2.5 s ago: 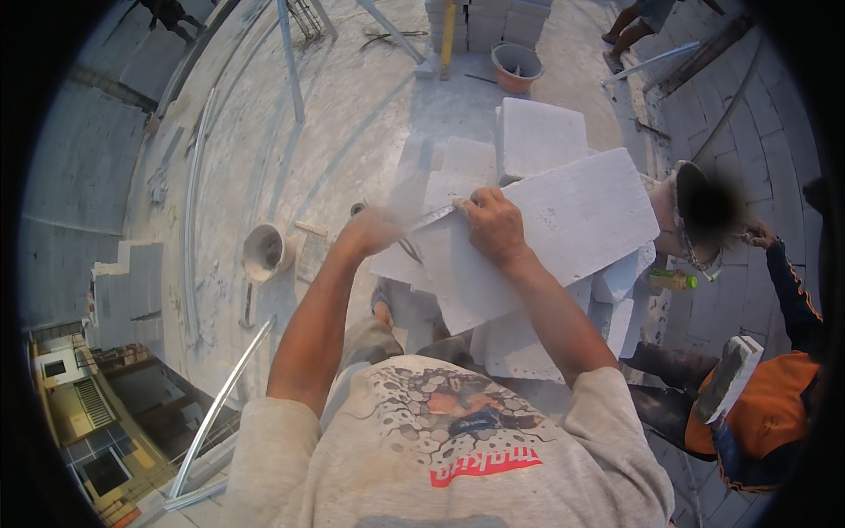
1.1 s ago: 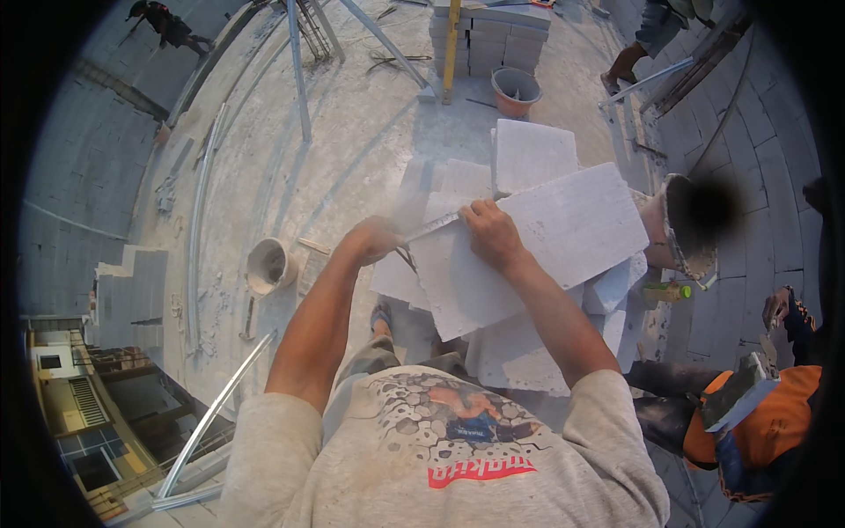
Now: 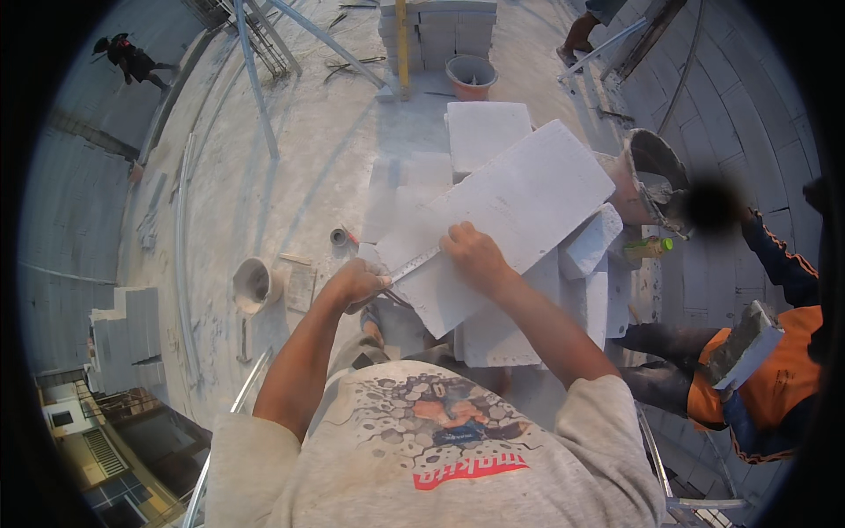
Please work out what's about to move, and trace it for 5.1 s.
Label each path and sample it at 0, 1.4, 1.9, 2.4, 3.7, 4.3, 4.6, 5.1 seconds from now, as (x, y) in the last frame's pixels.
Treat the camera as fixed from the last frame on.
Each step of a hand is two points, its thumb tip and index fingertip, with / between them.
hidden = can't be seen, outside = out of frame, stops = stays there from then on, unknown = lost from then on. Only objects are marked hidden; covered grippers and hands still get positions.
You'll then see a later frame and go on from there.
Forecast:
long white concrete block: (502, 222) (502, 222) (502, 222) (502, 222) (502, 222) (502, 222) (495, 224) (506, 238)
silver tape measure with strap: (379, 284) (359, 258) (360, 259) (375, 286) (471, 316) (479, 330) (555, 319) (560, 313)
left hand: (388, 282)/(384, 286) (372, 256)/(371, 259) (372, 256)/(372, 258) (385, 281)/(383, 283) (464, 304)/(458, 303) (484, 323)/(486, 308) (450, 314)/(437, 319) (438, 300)/(423, 293)
right hand: (458, 253)/(452, 251) (436, 215)/(429, 212) (439, 220)/(431, 217) (452, 242)/(445, 238) (453, 327)/(472, 298) (468, 341)/(478, 323) (539, 323)/(561, 312) (547, 313)/(578, 298)

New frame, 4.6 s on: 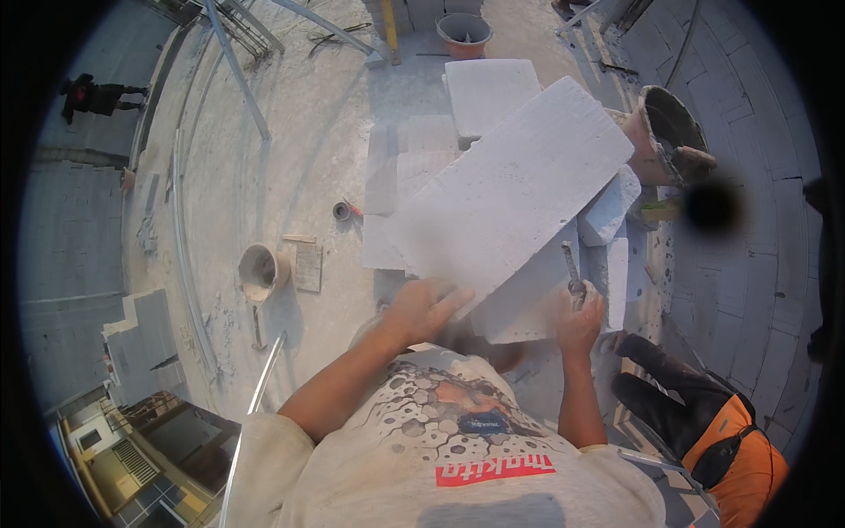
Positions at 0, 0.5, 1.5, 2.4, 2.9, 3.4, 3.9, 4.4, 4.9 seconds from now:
long white concrete block: (508, 191) (518, 205) (535, 201) stops
silver tape measure with strap: (577, 290) (578, 284) (576, 310) stops
left hand: (469, 295)/(454, 298) (453, 276)/(435, 267) (302, 284)/(314, 290) (362, 302)/(360, 302) (228, 200)/(237, 208) (276, 125)/(281, 138) outside outside outside
right hand: (560, 294)/(582, 282) (567, 282)/(599, 266) (381, 274)/(389, 248) (454, 337)/(462, 336) (382, 253)/(393, 257) (378, 179)/(387, 191) (415, 53)/(428, 61) (380, 142)/(372, 146) (396, 69)/(382, 80)

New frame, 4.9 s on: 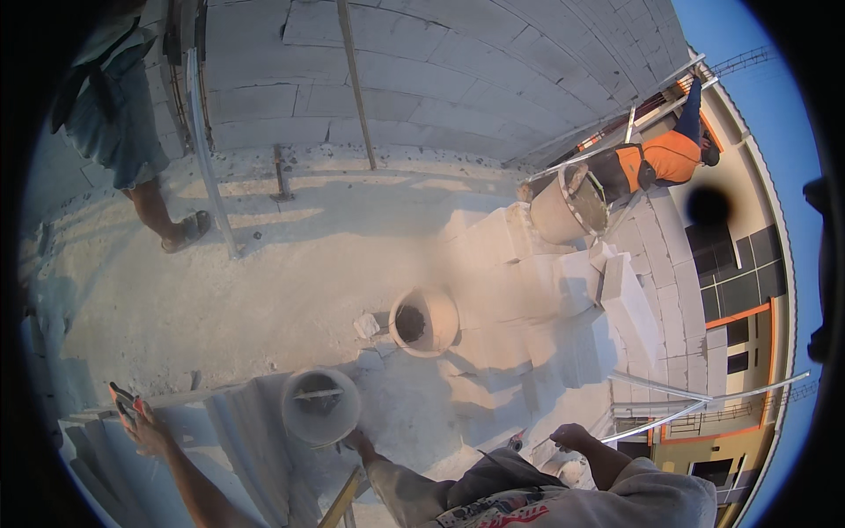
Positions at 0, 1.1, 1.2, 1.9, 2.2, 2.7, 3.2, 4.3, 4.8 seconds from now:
long white concrete block: (629, 304) (629, 304) (629, 304) (629, 304) (625, 319) (598, 328) stops
hand saw with orange handle: (132, 412) (584, 491) (583, 493) (668, 380) (672, 313) (655, 312) (658, 347) stops
left hand: (145, 405)/(135, 411) (629, 484)/(626, 471) (632, 474)/(624, 462) (643, 354)/(616, 357) (640, 347)/(615, 348) (613, 389)/(587, 390) (614, 388)/(591, 386) (614, 382)/(587, 394) (612, 382)/(584, 396)
right hand: (549, 436)/(553, 441) (589, 518)/(590, 518) (588, 518)/(589, 519) (662, 413)/(663, 414) (672, 347)/(671, 344) (672, 324)/(672, 320) (662, 341)/(659, 336) stops

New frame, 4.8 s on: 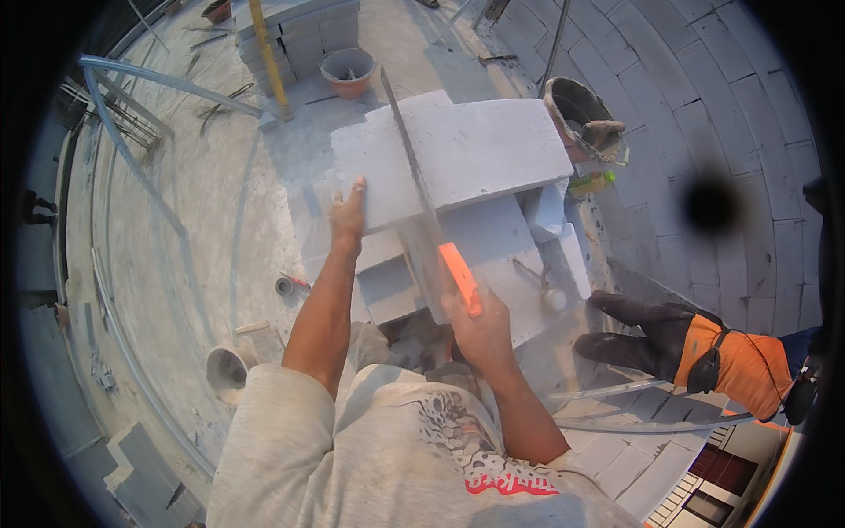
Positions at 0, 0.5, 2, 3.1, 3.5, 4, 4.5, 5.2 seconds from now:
hand saw with orange handle: (429, 211) (429, 211) (451, 255) (440, 233) (441, 235) (452, 264) (448, 270) (618, 331)
left hand: (360, 180)/(343, 192) (360, 184)/(349, 192) (363, 185)/(351, 197) (359, 187)/(345, 196) (362, 186)/(349, 199) (361, 187)/(345, 193) (360, 192)/(347, 193) (341, 182)/(337, 196)
right hand: (446, 300)/(461, 299) (449, 306)/(458, 297) (472, 365)/(478, 357) (453, 345)/(462, 345) (456, 347)/(461, 346) (462, 365)/(469, 359) (473, 383)/(480, 378) (583, 386)/(585, 396)

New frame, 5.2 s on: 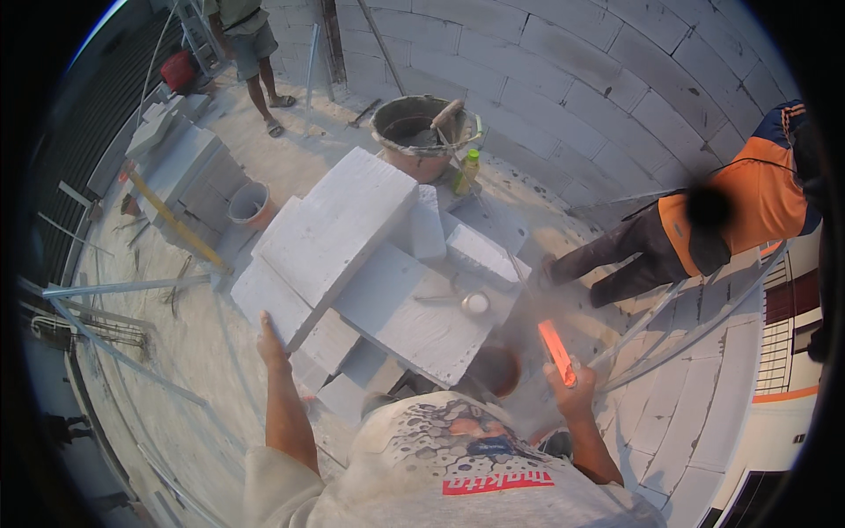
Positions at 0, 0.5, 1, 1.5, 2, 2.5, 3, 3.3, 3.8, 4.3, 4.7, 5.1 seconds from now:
long white concrete block: (327, 240) (321, 261) (335, 274) (332, 277) (298, 173) (314, 217) (332, 350) (327, 349) (338, 364) (331, 359) (331, 374) (342, 374)
hand saw with orange handle: (531, 301) (425, 182) (422, 191) (426, 198) stops
left hand: (264, 314)/(275, 322) (268, 346)/(280, 350) (302, 376)/(311, 367) (304, 348)/(310, 356) (275, 368)/(296, 353) (274, 396)/(295, 350) (247, 413)/(258, 400) (239, 409)/(249, 398) (260, 421)/(270, 409) (241, 416)/(249, 406) (259, 419)/(270, 406) (273, 425)/(285, 407)
right hand: (547, 366)/(558, 373) (478, 247)/(494, 241) (437, 268)/(449, 232) (358, 335)/(341, 317) (282, 203)/(282, 140) (287, 142)/(304, 127) (418, 209)/(455, 189) (301, 35)/outside (315, 249)/(324, 253) (307, 253)/(317, 274) (385, 227)/(401, 234) (382, 312)/(388, 246)

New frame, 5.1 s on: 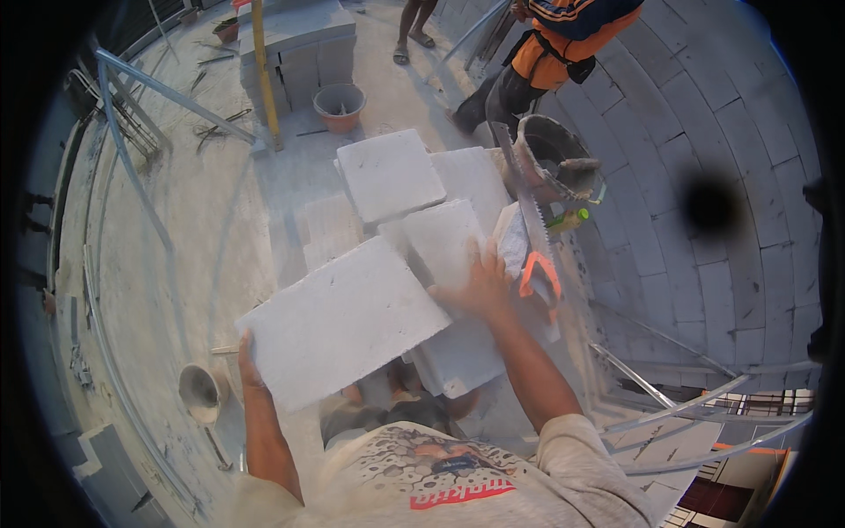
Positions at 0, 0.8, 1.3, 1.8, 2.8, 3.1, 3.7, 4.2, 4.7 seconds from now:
long white concrete block: (343, 321) (368, 283) (402, 242) (477, 212) stops
small white concrete block piece: (445, 244) (483, 242) (583, 247) (475, 238) (442, 216) (444, 223) (442, 230) (441, 227) (440, 222)
hand saw with orange handle: (528, 218) (528, 218) (528, 218) (528, 218) (538, 239) (556, 259) (562, 301) (497, 317) (496, 285)
left hand: (246, 331)/(267, 318) (273, 283)/(290, 277) (307, 230)/(320, 234) (441, 297)/(399, 235) (424, 233)/(436, 148) (428, 235)/(430, 149) (438, 233)/(446, 149) (444, 223)/(450, 145) (440, 219)/(447, 144)
right hand: (432, 294)/(475, 239) (485, 217)/(482, 213) (604, 231)/(607, 221) (519, 243)/(485, 233) (541, 275)/(540, 275) (550, 316)/(556, 305) (519, 398)/(534, 376) (478, 387)/(514, 361) (475, 371)/(505, 348)

